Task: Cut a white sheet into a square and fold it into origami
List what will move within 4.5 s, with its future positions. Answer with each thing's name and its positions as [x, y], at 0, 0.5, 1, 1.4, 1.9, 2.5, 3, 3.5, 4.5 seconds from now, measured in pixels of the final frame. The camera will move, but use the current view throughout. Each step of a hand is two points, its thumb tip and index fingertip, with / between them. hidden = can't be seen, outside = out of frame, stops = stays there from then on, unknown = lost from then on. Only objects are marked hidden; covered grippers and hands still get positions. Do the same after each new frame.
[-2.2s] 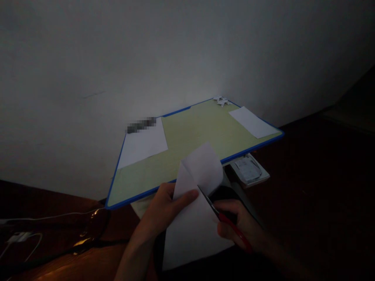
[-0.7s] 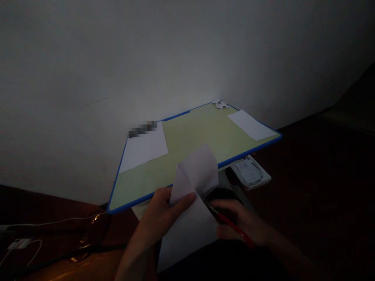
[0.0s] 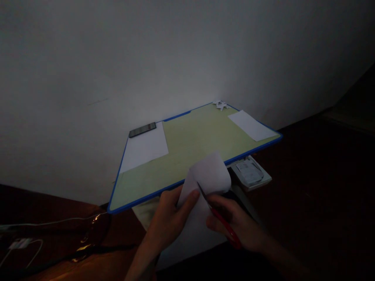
red-handled scissors: [218, 215] [213, 216] [210, 221] [208, 222] [209, 223] stops
diagonally folded white sheet: [192, 223] [188, 226] [185, 236] [182, 237] stops
white paper strip: [213, 173] [210, 175] [205, 180] [202, 182] stops
left hand: [199, 192]/[198, 205] [196, 195]/[194, 208] [193, 198]/[191, 212] [188, 196]/[182, 220] [191, 201]/[190, 215] [190, 197]/[185, 214] [188, 194]/[180, 215] stops
right hand: [202, 226]/[197, 209] [197, 226]/[198, 221] [194, 230]/[191, 216] [191, 236]/[193, 228] [192, 232]/[197, 233] [192, 229]/[196, 233] stops

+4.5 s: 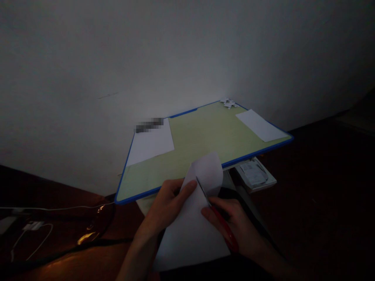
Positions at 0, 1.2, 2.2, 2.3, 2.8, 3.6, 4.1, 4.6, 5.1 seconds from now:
diagonally folded white sheet: [190, 222] [193, 216] [192, 218] [193, 218] [196, 217] [195, 216] [196, 217] stops
white paper strip: [210, 173] [212, 170] [212, 170] [213, 170] [219, 174] [216, 174] stops
left hand: [197, 182]/[189, 202] [198, 181]/[194, 194] [198, 182]/[197, 197] [198, 182]/[196, 197] [204, 189]/[203, 203] [200, 183]/[193, 204] [199, 185]/[190, 206] [199, 184]/[191, 206] [202, 186]/[197, 203]
right hand: [200, 213]/[201, 221] [202, 218]/[197, 207] [203, 226]/[196, 203] [207, 228]/[195, 204] [202, 223]/[194, 201] [200, 213]/[202, 213] [199, 212]/[205, 219] [199, 211]/[204, 220] [201, 210]/[203, 218]

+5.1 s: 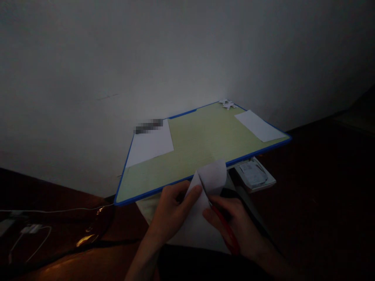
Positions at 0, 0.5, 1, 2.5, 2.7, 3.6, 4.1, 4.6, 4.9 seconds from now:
right hand: [201, 211]/[203, 219] [200, 213]/[202, 217] [200, 213]/[204, 219] [200, 213]/[206, 224] [200, 214]/[206, 224] [200, 214]/[204, 224] [200, 217]/[201, 224] [200, 221]/[194, 217] [200, 218]/[200, 226]

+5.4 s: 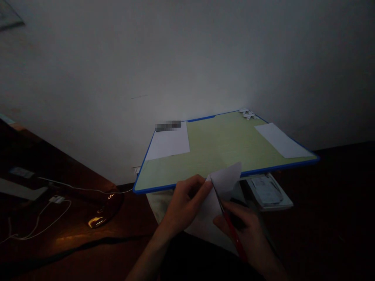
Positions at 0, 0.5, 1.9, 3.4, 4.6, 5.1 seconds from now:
red-handled scissors: [227, 218] [229, 218] [234, 214] [210, 126] [242, 159] [236, 179]
diagonally folded white sheet: [207, 219] [210, 222] hidden [196, 152] [178, 147] [173, 152]
white paper strip: [226, 178] [224, 178] [235, 185] [220, 134] [231, 141] [231, 141]
left hand: [213, 183]/[208, 197] [212, 183]/[207, 198] [219, 189]/[214, 205] [206, 122]/[206, 123] [167, 104]/[157, 107] [156, 102]/[149, 107]
right hand: [211, 218]/[207, 210] [219, 229]/[206, 207] [216, 218]/[206, 210] [199, 120]/[202, 130] [217, 169]/[220, 145] [216, 199]/[212, 163]

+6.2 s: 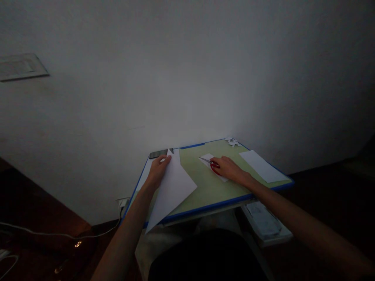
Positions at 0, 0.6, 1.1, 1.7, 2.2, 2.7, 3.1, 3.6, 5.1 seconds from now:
red-handled scissors: [213, 164] [197, 170] [191, 150] [197, 151] stops
diagonally folded white sheet: [172, 187] [170, 190] [170, 192] [171, 193] [170, 192] [171, 193] [172, 193] [172, 194] [182, 160]
white paper strip: [218, 167] [218, 167] [218, 167] [218, 167] [223, 170] [250, 152] [261, 164] [262, 165] [260, 168]
left hand: [174, 155]/[171, 159] [169, 160]/[168, 163] [170, 162]/[169, 164] [171, 162]/[170, 164] [173, 161]/[171, 165] [174, 161]/[172, 164] [175, 162]/[173, 164] [175, 162]/[173, 164] [189, 170]/[174, 149]
right hand: [213, 167]/[210, 163] [196, 175]/[197, 168] [191, 155]/[191, 151] [210, 156]/[210, 152] [218, 163]/[219, 161] [247, 146]/[246, 147] [256, 154]/[257, 153] [257, 154]/[258, 152] unknown

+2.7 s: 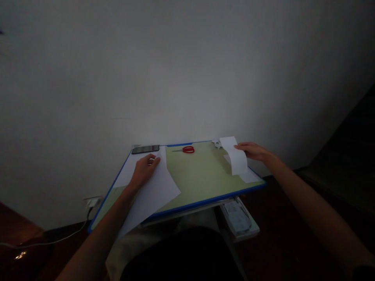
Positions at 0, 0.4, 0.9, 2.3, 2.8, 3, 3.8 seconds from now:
diagonally folded white sheet: [154, 192] [155, 192] [155, 193] [169, 158] [168, 155] [168, 155] [173, 155]
white paper strip: [236, 155] [243, 167] [243, 168] stops
left hand: [160, 159]/[158, 161] [161, 159]/[159, 162] [161, 160]/[159, 162] [175, 169]/[162, 146] [162, 150]/[162, 150] [155, 147]/[162, 153] [164, 154]/[164, 153]
right hand: [232, 150]/[231, 150] [239, 158]/[239, 157] [239, 158]/[240, 156] unknown

